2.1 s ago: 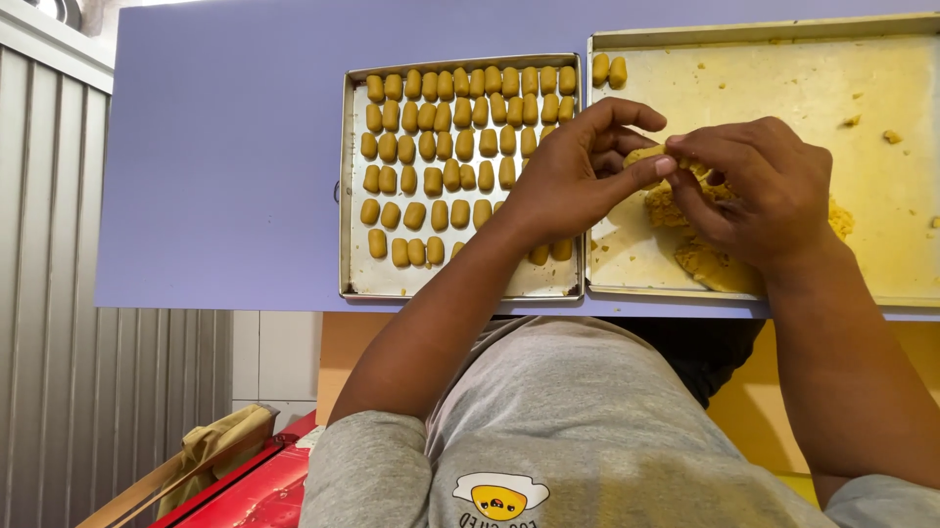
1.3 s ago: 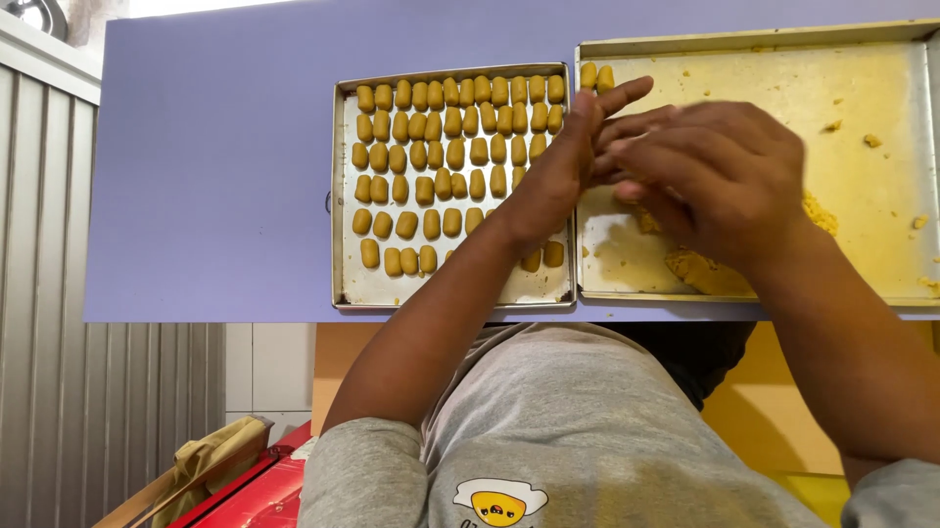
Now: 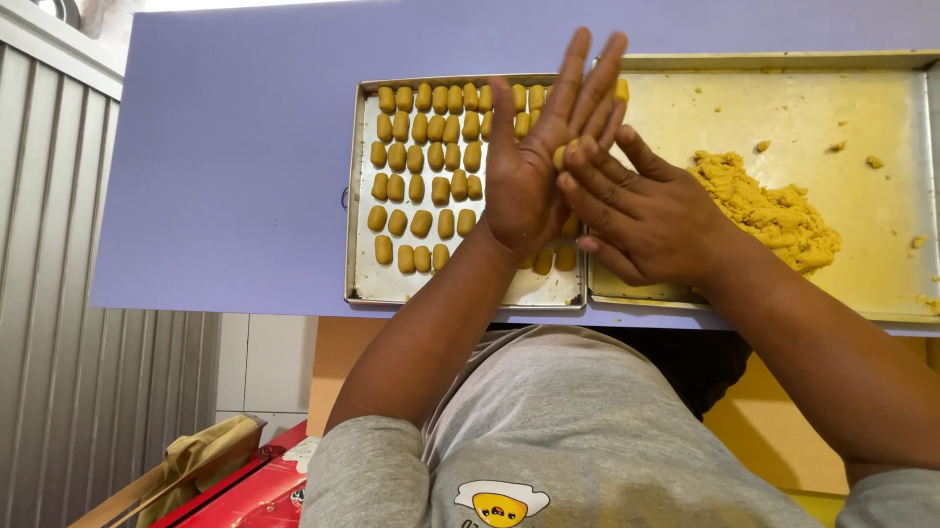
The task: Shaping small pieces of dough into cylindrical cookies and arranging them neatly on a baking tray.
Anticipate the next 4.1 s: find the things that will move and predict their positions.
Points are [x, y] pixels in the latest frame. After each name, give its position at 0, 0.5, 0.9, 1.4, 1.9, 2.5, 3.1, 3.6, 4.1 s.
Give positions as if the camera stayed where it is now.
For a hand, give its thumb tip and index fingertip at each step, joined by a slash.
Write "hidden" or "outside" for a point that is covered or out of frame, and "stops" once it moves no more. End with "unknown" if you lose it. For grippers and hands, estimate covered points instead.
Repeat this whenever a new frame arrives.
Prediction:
small yellow dough piece: [561, 157] [561, 173] [567, 158] [548, 189] hidden hidden [582, 191] [586, 193] hidden
left hand: [488, 82]/[588, 25] [500, 88]/[593, 34] [467, 103]/[560, 21] [466, 91]/[563, 29] [473, 93]/[576, 36] [471, 92]/[575, 35] [540, 80]/[637, 63] [554, 78]/[644, 74] [488, 81]/[589, 42]
right hand: [575, 242]/[561, 181] [560, 263]/[543, 209] [596, 207]/[570, 159] [564, 269]/[536, 221] [571, 226]/[555, 145] [563, 233]/[554, 163] [583, 198]/[573, 169] [580, 194]/[578, 164] [568, 223]/[556, 156]

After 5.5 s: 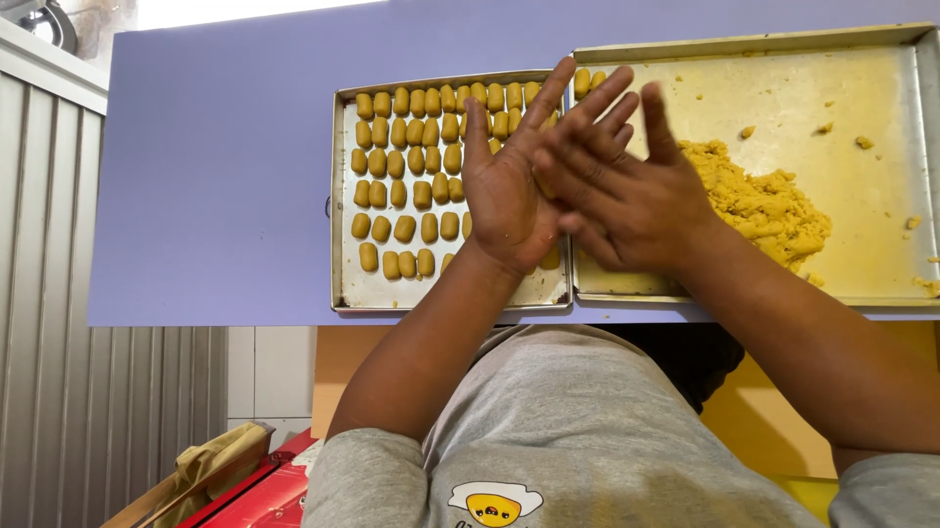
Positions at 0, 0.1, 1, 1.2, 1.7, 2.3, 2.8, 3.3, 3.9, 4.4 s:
small yellow dough piece: [546, 186] [544, 185] [544, 178] [541, 176] [535, 170] [527, 162] [555, 189] [561, 183] [568, 175] [633, 86]
left hand: [467, 96]/[574, 56] [461, 99]/[566, 57] [453, 106]/[561, 64] [445, 107]/[548, 62] [518, 46]/[632, 47] [482, 62]/[575, 45] [507, 67]/[602, 56] [491, 81]/[591, 67] [513, 78]/[606, 67] [457, 86]/[533, 55]
right hand: [556, 224]/[535, 156] [570, 226]/[540, 162] [560, 206]/[537, 145] [544, 251]/[511, 197] [585, 182]/[554, 154] [559, 213]/[521, 185] [555, 193]/[543, 164] [571, 198]/[540, 162] [567, 183]/[562, 151] [635, 106]/[643, 69]

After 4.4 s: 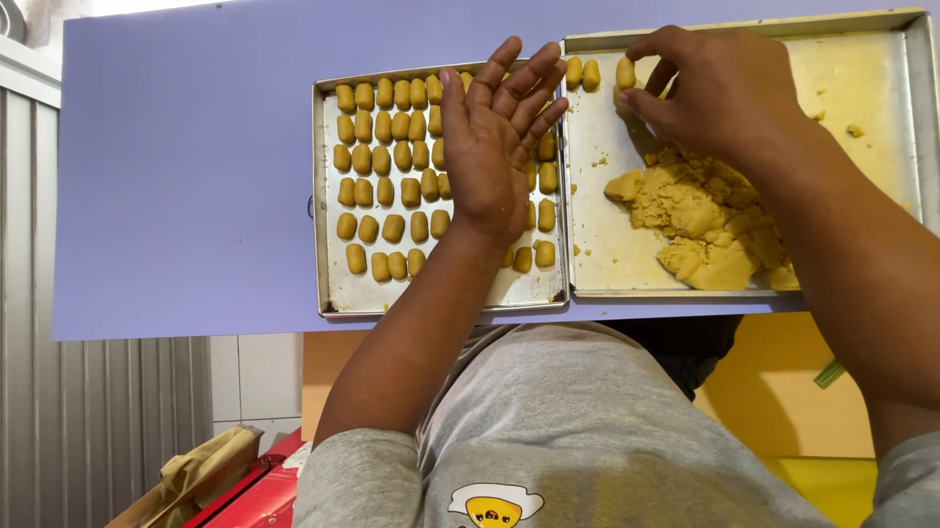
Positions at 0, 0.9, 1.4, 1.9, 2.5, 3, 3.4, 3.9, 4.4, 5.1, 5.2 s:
small yellow dough piece: [623, 188] [604, 163] [620, 127] [629, 122] [609, 115] [593, 123] [578, 125] [559, 127] [573, 118] [569, 121] [542, 143]
left hand: [444, 77]/[522, 42] [562, 84]/[593, 82] [638, 137]/[627, 109] [635, 132]/[636, 113] [631, 129]/[637, 90] [629, 126]/[627, 120] [584, 104]/[597, 50] [450, 85]/[557, 5] [475, 75]/[564, 11] [450, 79]/[564, 5] [445, 75]/outside
right hand: [626, 95]/[634, 55] [609, 182]/[613, 153] [632, 124]/[643, 115] [647, 124]/[653, 112] [627, 118]/[638, 96] [697, 129]/[673, 126] [605, 150]/[589, 100] [570, 210]/[550, 134] [578, 190]/[586, 83] [587, 176]/[580, 90] [571, 239]/[539, 168]

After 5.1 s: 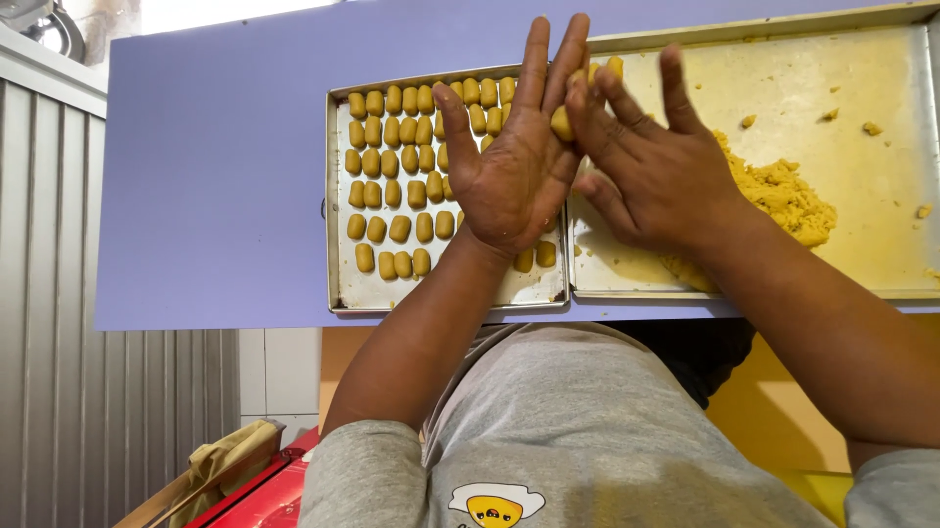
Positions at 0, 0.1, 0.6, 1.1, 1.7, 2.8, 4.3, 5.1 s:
small yellow dough piece: [562, 125] [537, 147] [530, 150] [544, 130] [556, 134] [573, 144] [626, 103] [601, 120]
left hand: [437, 89]/[550, 13] [436, 85]/[539, 8] [450, 77]/[565, 20] [499, 67]/[590, 50] [516, 68]/[610, 67] [532, 60]/[623, 61] [616, 106]/[620, 86] [482, 89]/[591, 53]
right hand: [580, 178]/[570, 94] [565, 241]/[530, 172] [558, 214]/[524, 171] [562, 172]/[542, 124] [589, 185]/[553, 157] [575, 164]/[563, 130] [606, 124]/[636, 82] [556, 270]/[531, 191]

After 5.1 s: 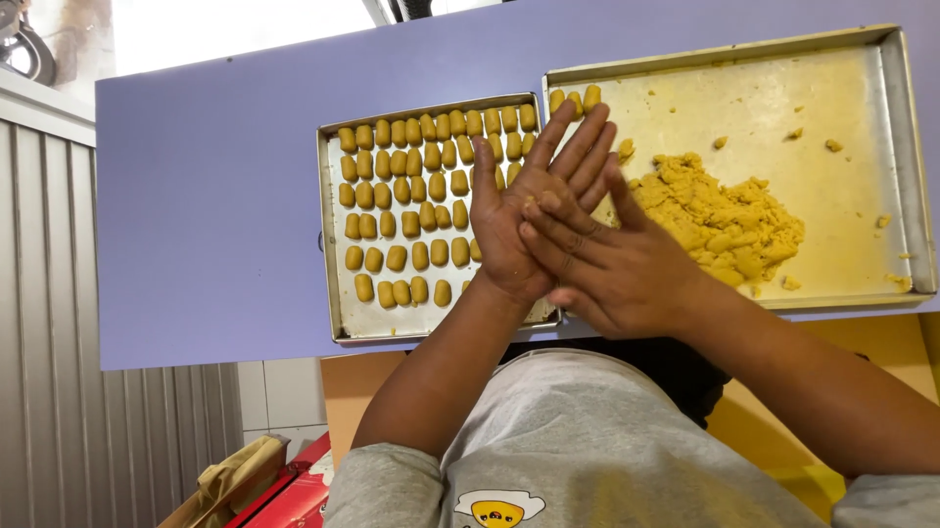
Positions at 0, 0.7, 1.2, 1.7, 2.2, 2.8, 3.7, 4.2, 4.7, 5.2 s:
small yellow dough piece: [586, 168] [569, 177] [621, 91] [613, 98] stops
small yellow dough lump: [626, 150] [626, 150] [626, 150] [626, 150] [626, 150] [626, 150] [650, 106] [662, 163] hidden hidden
left hand: [474, 139]/[574, 99] [525, 100]/[596, 92] [468, 97]/[534, 62] [454, 104]/[518, 77] [482, 102]/[521, 85] [561, 63]/[560, 47] [581, 94]/[579, 71] [595, 108]/[591, 76] [599, 115]/[595, 80] [603, 122]/[599, 88]
right hand: [549, 302]/[523, 231] [572, 194]/[563, 149] [622, 109]/[626, 65] [611, 116]/[618, 75] [625, 118]/[627, 105] [608, 123]/[605, 95] [658, 112]/[655, 91] [660, 152]/[667, 146] [653, 142]/[665, 136] [688, 136]/[678, 139]

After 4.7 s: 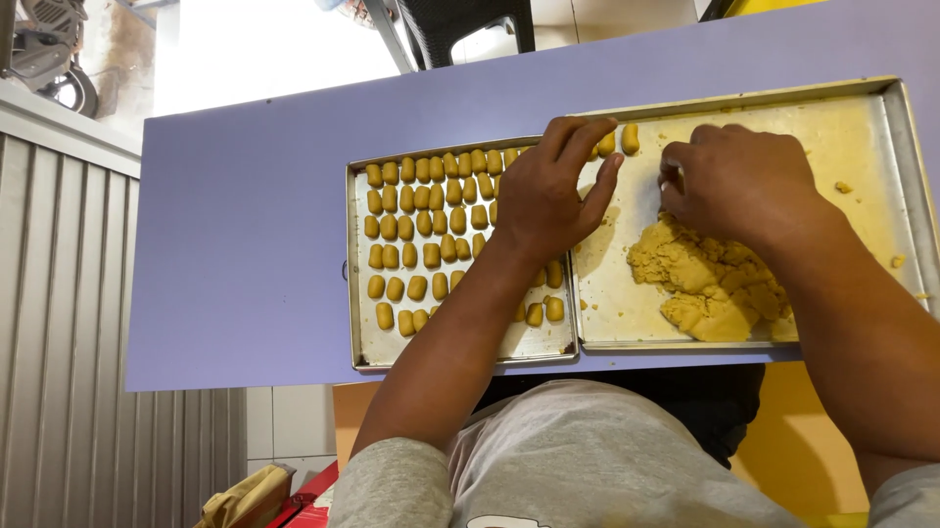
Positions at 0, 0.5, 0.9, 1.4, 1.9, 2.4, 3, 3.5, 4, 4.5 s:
small yellow dough lump: hidden hidden hidden [653, 177] [655, 163] [674, 173] [606, 188] [552, 199] [548, 210] hidden
left hand: [616, 157]/[612, 125] [619, 164]/[615, 133] [627, 170]/[627, 137] [654, 196]/[644, 160] [642, 182]/[641, 167] [641, 178]/[648, 152] [478, 136]/[568, 85] [478, 133]/[564, 78] [475, 132]/[560, 80] [484, 135]/[576, 83]
right hand: [667, 182]/[678, 176] [701, 177]/[691, 179] [722, 199]/[709, 183] [649, 169]/[645, 162] [655, 174]/[642, 141] [650, 188]/[677, 163] [587, 271]/[556, 213] [580, 290]/[544, 227] [579, 303]/[542, 232] [580, 286]/[543, 211]

